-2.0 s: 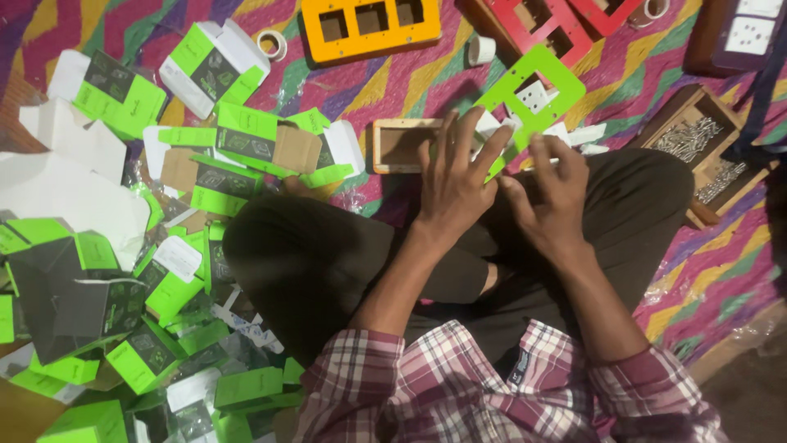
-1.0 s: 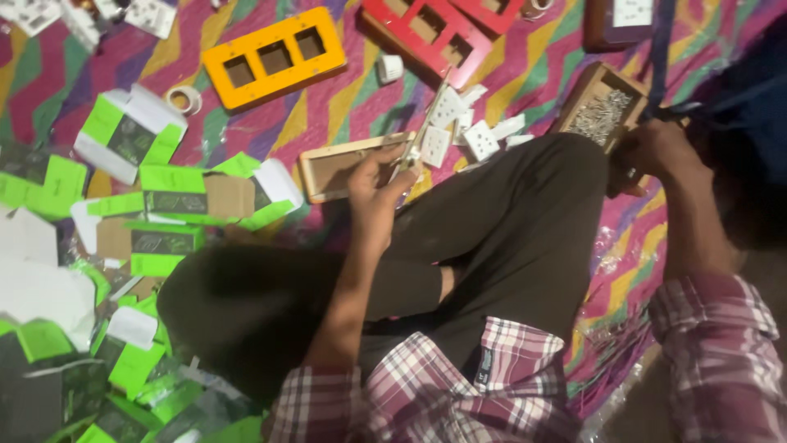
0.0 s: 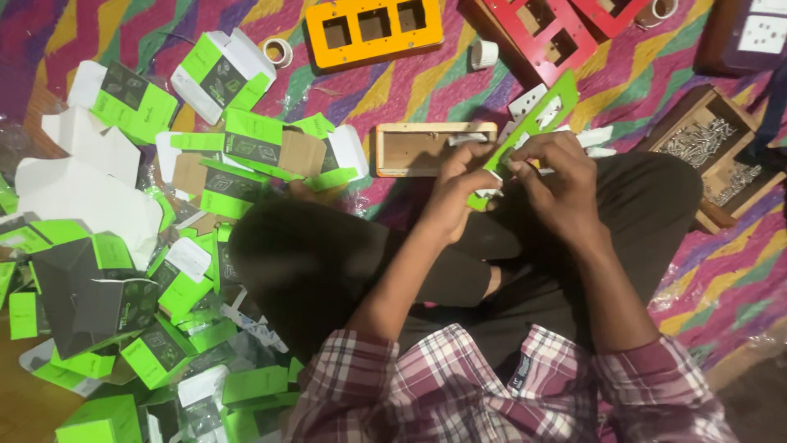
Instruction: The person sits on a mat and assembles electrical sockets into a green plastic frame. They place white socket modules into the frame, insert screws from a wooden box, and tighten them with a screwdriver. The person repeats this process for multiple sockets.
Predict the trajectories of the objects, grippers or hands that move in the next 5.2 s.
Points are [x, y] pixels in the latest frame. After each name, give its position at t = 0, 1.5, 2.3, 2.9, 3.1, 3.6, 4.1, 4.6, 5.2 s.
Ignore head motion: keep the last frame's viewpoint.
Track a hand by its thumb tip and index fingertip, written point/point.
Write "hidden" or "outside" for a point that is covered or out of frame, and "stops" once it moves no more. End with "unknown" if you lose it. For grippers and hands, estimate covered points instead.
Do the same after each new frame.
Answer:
green plastic socket frame: [521, 134] [521, 129] [509, 118] [520, 113] [517, 113] [517, 115] [510, 109] [517, 114] [508, 111]
left hand: [497, 178]/[498, 152] [494, 174]/[494, 150] [495, 158]/[486, 139] [495, 162]/[492, 137] [500, 158]/[492, 133] [508, 156]/[497, 134] [501, 152]/[491, 129] [503, 157]/[493, 132] [497, 162]/[489, 139]
right hand: [516, 162]/[520, 158] [504, 163]/[512, 153] [502, 148]/[506, 138] [513, 135]/[516, 126] [511, 138]/[517, 124] [512, 138]/[518, 126] [510, 132]/[519, 120] [515, 128]/[522, 118] [504, 141]/[511, 129]

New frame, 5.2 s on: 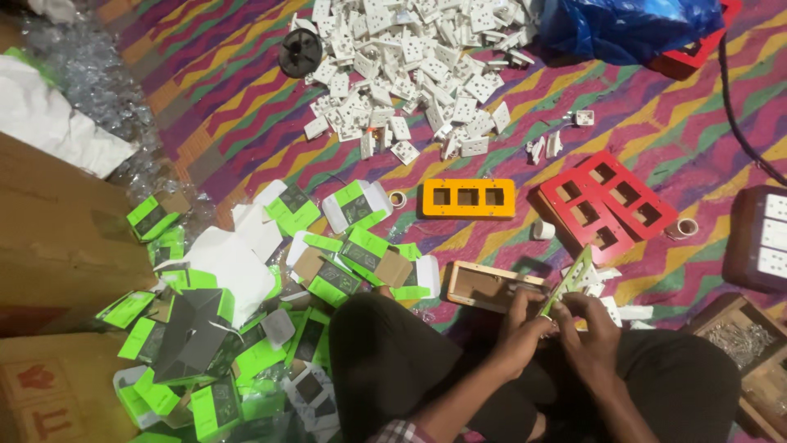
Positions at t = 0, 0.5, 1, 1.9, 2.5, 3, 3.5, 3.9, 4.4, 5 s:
green plastic socket frame: [566, 283] [564, 285] [563, 292] [563, 289] [467, 256] [505, 259] [533, 271] [530, 304] [541, 321] [564, 321]
white socket module: hidden hidden hidden hidden hidden hidden [594, 281] [560, 301] [538, 327] [555, 321]
left hand: [553, 324]/[547, 302] [547, 326]/[543, 301] [552, 327]/[549, 302] [543, 330]/[531, 269] [499, 288]/[458, 250] [524, 304]/[479, 250] [530, 308]/[504, 253] [517, 323]/[541, 276] [512, 341]/[551, 287] [545, 357]/[558, 303]
right hand: [561, 306]/[568, 298] [556, 313]/[564, 300] [564, 316]/[569, 311] [565, 317]/[555, 320] [619, 296]/[629, 293] [600, 289]/[618, 273] [603, 288]/[605, 276] [568, 304]/[566, 291] [552, 311]/[564, 277] [731, 346]/[736, 339]

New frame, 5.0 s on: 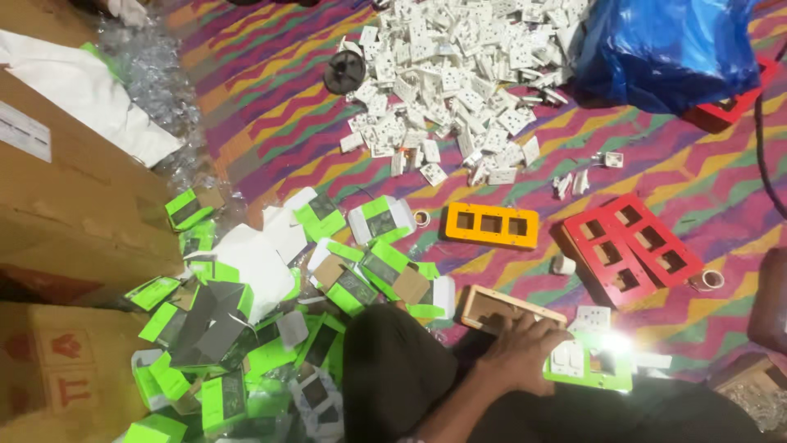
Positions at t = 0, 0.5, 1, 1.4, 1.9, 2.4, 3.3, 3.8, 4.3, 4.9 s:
green plastic socket frame: [575, 359] [581, 365] [583, 380] [590, 391] [593, 384] [555, 329] [505, 316] [502, 289] [436, 268] [416, 264]
wooden box of screws: [753, 391] [753, 391] [753, 391] [753, 391] [753, 391] [753, 391] [753, 391] [774, 417] outside [699, 329]
white socket module: [566, 358] [570, 367] [571, 376] [581, 391] [578, 382] [548, 331] [504, 323] [507, 295] [440, 272] [417, 265]
left hand: [552, 394]/[571, 340] [573, 393]/[570, 343] [576, 407]/[575, 352] [586, 437]/[578, 364] [581, 406]/[574, 353] [558, 340]/[533, 306] [506, 319]/[508, 310] [484, 278]/[496, 277] [428, 253]/[446, 253] [402, 259]/[428, 256]
right hand: [751, 409]/[756, 403] [756, 428]/[765, 422] [747, 406]/[759, 400] [724, 394]/[730, 389] [762, 407]/[768, 408] [783, 353]/[783, 358] outside unknown

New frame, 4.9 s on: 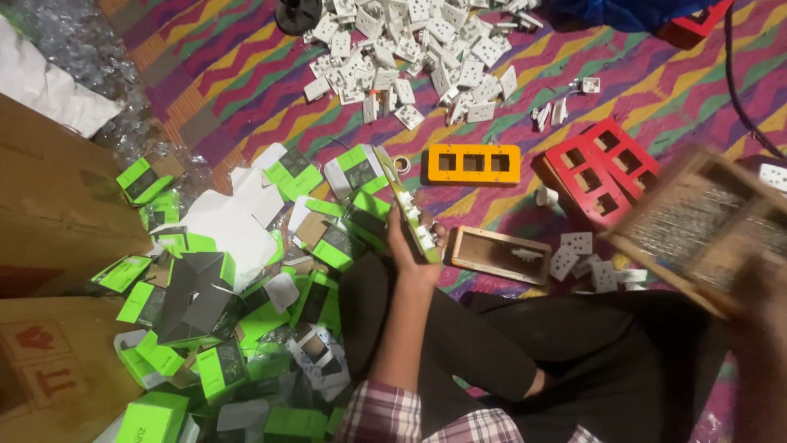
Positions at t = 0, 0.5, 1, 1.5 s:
green plastic socket frame: [408, 207] [421, 211] [473, 215] [521, 278]
wooden box of screws: [707, 231] [490, 247] [493, 236] [493, 236]
white socket module: [409, 208] [431, 221] [469, 222] [514, 279]
small screwdriver: hidden [499, 286] [550, 280] [611, 273]
left hand: [394, 204]/[420, 198] [421, 208]/[430, 208] [488, 230]/[447, 194] [533, 306]/[514, 256]
right hand: [749, 254]/[726, 254] [539, 239]/[548, 232] [477, 266]/[476, 257] [597, 275]/[602, 267]

